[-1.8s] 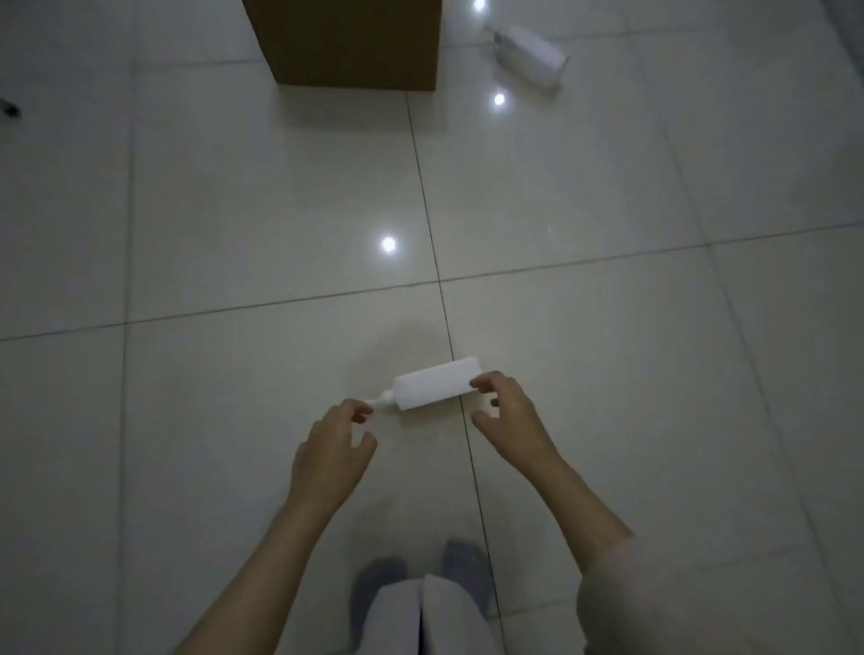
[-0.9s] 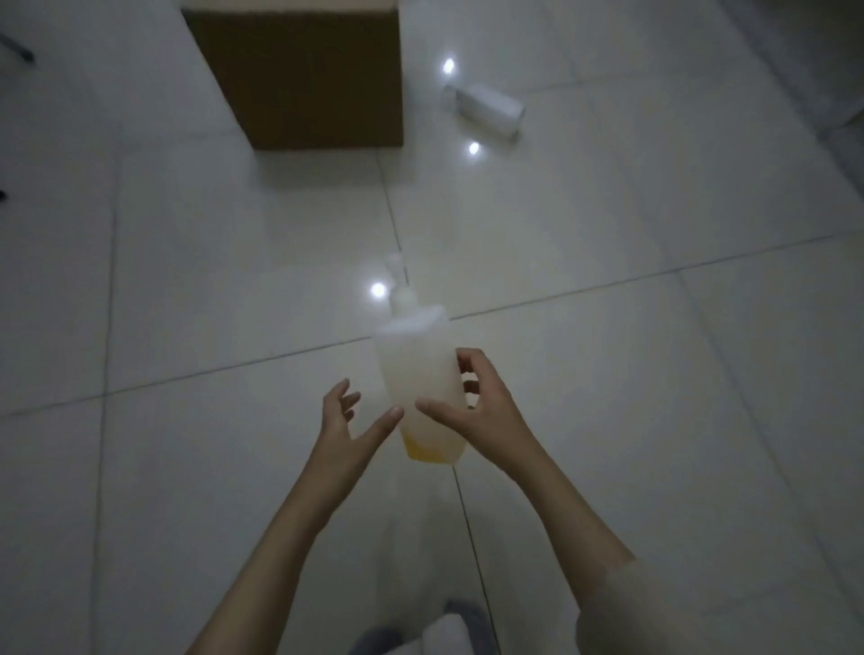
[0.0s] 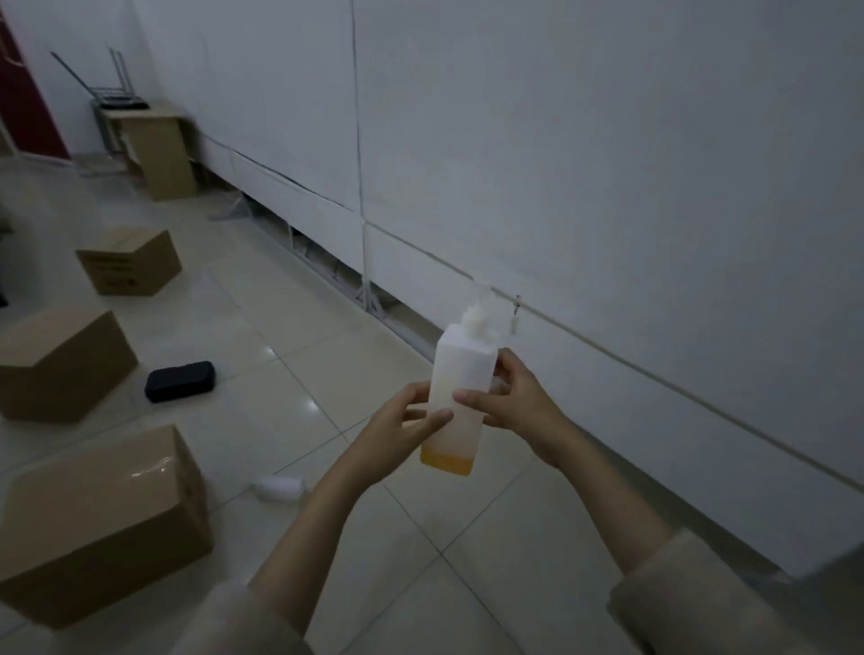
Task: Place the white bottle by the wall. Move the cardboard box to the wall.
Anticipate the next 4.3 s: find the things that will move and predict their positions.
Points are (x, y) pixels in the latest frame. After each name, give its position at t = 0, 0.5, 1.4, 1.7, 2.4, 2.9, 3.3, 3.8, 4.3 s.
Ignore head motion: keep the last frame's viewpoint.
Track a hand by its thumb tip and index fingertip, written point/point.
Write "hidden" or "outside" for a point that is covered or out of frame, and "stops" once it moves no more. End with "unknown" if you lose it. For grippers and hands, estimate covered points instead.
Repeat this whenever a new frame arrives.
white pump bottle with orange liquid: (459, 394) (487, 320) (496, 410) (501, 428) stops
taped cardboard box: (101, 520) (101, 520) (101, 520) (101, 520) (101, 520) (101, 520) (101, 520) (120, 555) (118, 524)
left hand: (449, 407)/(446, 385) (438, 307)/(446, 304) (457, 398)/(462, 396) (461, 421)/(466, 421) (376, 412)/(381, 408) (219, 462)/(222, 456) (111, 503)/(102, 505) (69, 506)/(38, 517) (56, 504)/(6, 542)
right hand: (454, 394)/(471, 356) (480, 315)/(501, 304) (490, 411)/(505, 405) (495, 429)/(509, 422) (415, 435)/(418, 432) (283, 445)/(279, 444) (171, 453)/(171, 446) (157, 461)/(151, 442) (151, 430)/(165, 430)

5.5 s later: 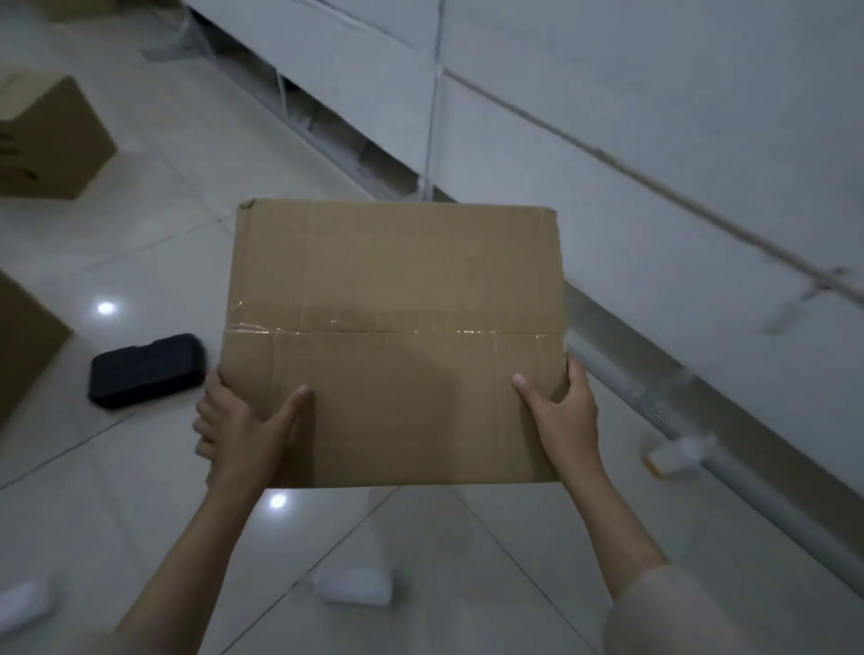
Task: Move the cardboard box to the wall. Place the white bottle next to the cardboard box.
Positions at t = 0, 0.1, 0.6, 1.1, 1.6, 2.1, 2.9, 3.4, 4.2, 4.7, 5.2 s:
taped cardboard box: (394, 340) (504, 338) (664, 346) (626, 352) (601, 362) (593, 360) stops
white bottle with clear pump: (354, 586) (354, 586) (354, 586) (354, 586) (354, 586) (354, 586) (354, 586) (339, 590) (518, 443) (729, 399) (723, 419)
left hand: (337, 384)/(250, 356) (424, 371)/(345, 338) (605, 322)/(549, 285) (577, 317)/(547, 291) (566, 326)/(552, 319) (507, 327)/(501, 322) (271, 552)/(274, 540) (289, 620)/(294, 607) (560, 430)/(524, 405) (758, 422)/(724, 376) (688, 409)/(684, 388)
right hand: (545, 376)/(576, 352) (634, 387)/(663, 364) (778, 403)/(798, 396) (689, 395)/(707, 397) (645, 415)/(664, 408) (583, 364)/(573, 348) (397, 517)/(385, 503) (355, 615)/(353, 566) (547, 463)/(532, 431) (776, 370)/(774, 358) (747, 418)/(751, 413)

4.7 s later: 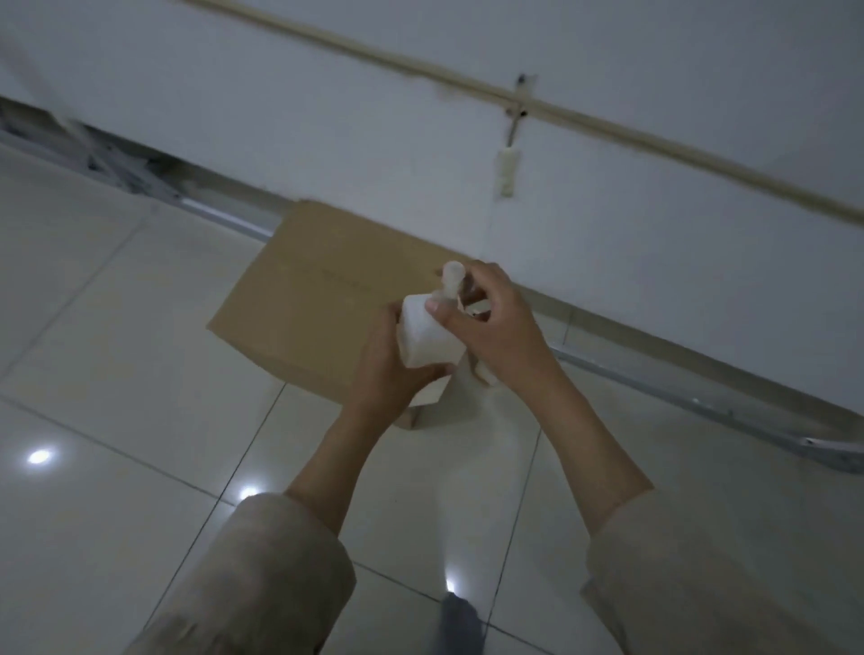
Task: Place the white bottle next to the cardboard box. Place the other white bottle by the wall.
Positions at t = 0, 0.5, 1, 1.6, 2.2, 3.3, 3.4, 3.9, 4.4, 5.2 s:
white bottle with clear pump: (429, 340) (486, 326) (457, 358) (457, 356) hidden hidden hidden hidden hidden hidden
left hand: (456, 370)/(412, 310) (435, 342)/(433, 310) (416, 339)/(425, 326) (409, 347)/(413, 334) (192, 381)/(202, 363) unknown
right hand: (427, 302)/(439, 272) (497, 329)/(499, 321) (459, 359)/(462, 351) (456, 367)/(475, 349) (316, 348)/(309, 327) outside outside unknown

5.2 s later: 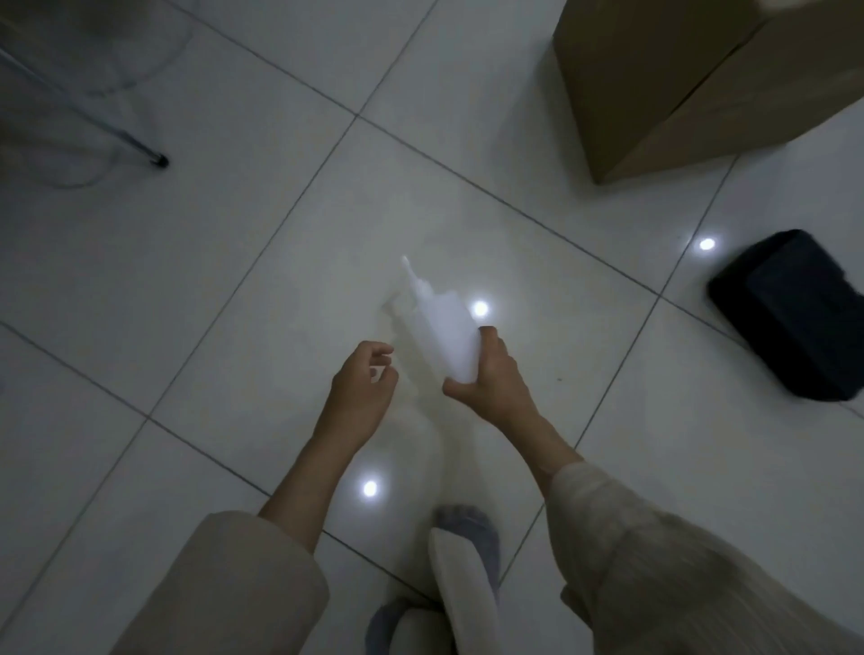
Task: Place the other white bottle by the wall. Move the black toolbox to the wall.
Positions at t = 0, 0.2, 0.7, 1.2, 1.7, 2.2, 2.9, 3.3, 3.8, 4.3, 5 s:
white bottle with white pump: (450, 335) (452, 284) hidden hidden hidden hidden hidden outside outside outside hidden
left hand: (388, 364)/(390, 345) (404, 305)/(381, 280) unknown
right hand: (442, 384)/(473, 340) (449, 358)/(487, 288) unknown

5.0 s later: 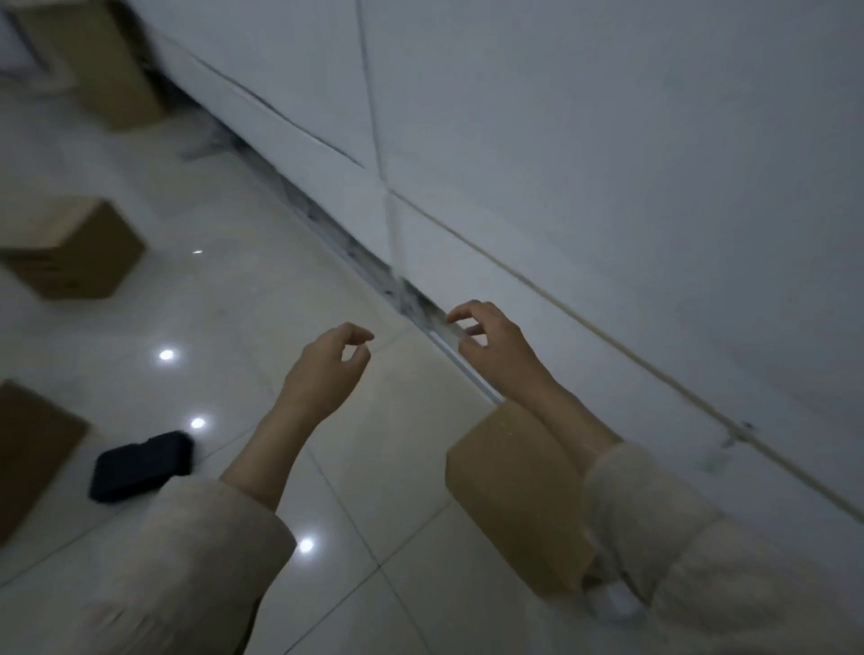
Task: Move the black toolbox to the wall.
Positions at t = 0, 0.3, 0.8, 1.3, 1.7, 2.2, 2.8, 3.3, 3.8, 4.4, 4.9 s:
black toolbox with green latch: (140, 466) (140, 466) (140, 466) (140, 466) (140, 466) (140, 466) (145, 469) (152, 475) (125, 479) (28, 363) outside
left hand: (363, 344)/(372, 334) outside outside outside outside outside (83, 476)/(74, 478) (106, 466)/(104, 480) (74, 464)/(78, 478) outside outside
right hand: (462, 342)/(446, 324) (129, 372)/(96, 366) outside outside outside (26, 423)/(33, 410) (155, 457)/(180, 447) (154, 456)/(180, 462) (112, 453)/(149, 467) outside/(37, 344) outside

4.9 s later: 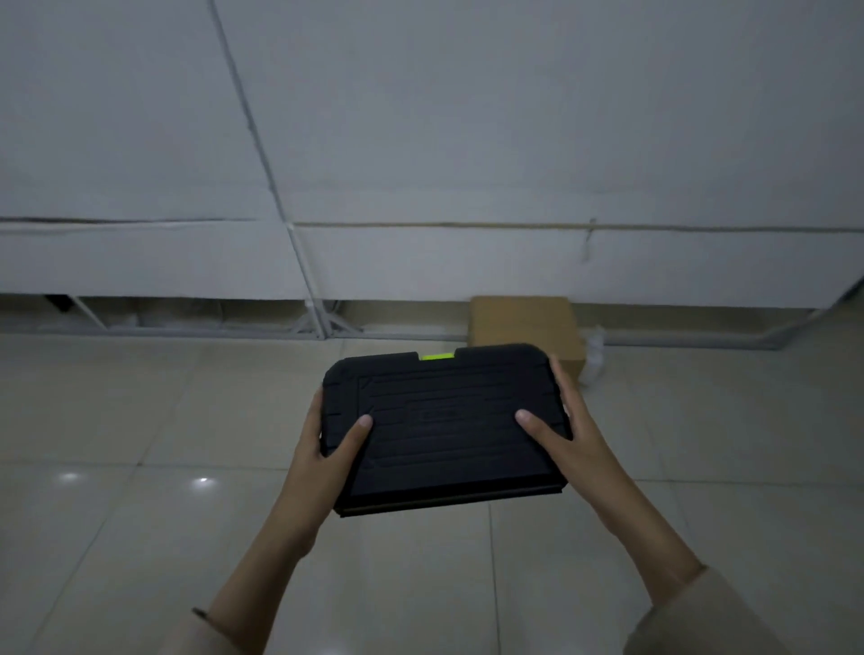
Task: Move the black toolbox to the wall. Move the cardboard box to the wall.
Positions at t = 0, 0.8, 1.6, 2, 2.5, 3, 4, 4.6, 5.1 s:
black toolbox with green latch: (443, 427) (791, 330) (842, 275) (811, 283) (722, 337) (656, 367) (662, 350) (662, 350) hidden
left hand: (377, 413)/(352, 370) (730, 292)/(692, 264) (791, 252)/(760, 245) (769, 264)/(739, 266) (700, 326)/(675, 329) (640, 361)/(626, 362) (649, 309)/(645, 311) (661, 197)/(651, 203) (781, 422)/(740, 424)
right hand: (534, 411)/(562, 349) outside outside (861, 275)/(859, 283) (754, 332)/(754, 340) (679, 364)/(680, 368) (678, 314)/(669, 316) (695, 178)/(683, 180) (700, 308)/(697, 318)

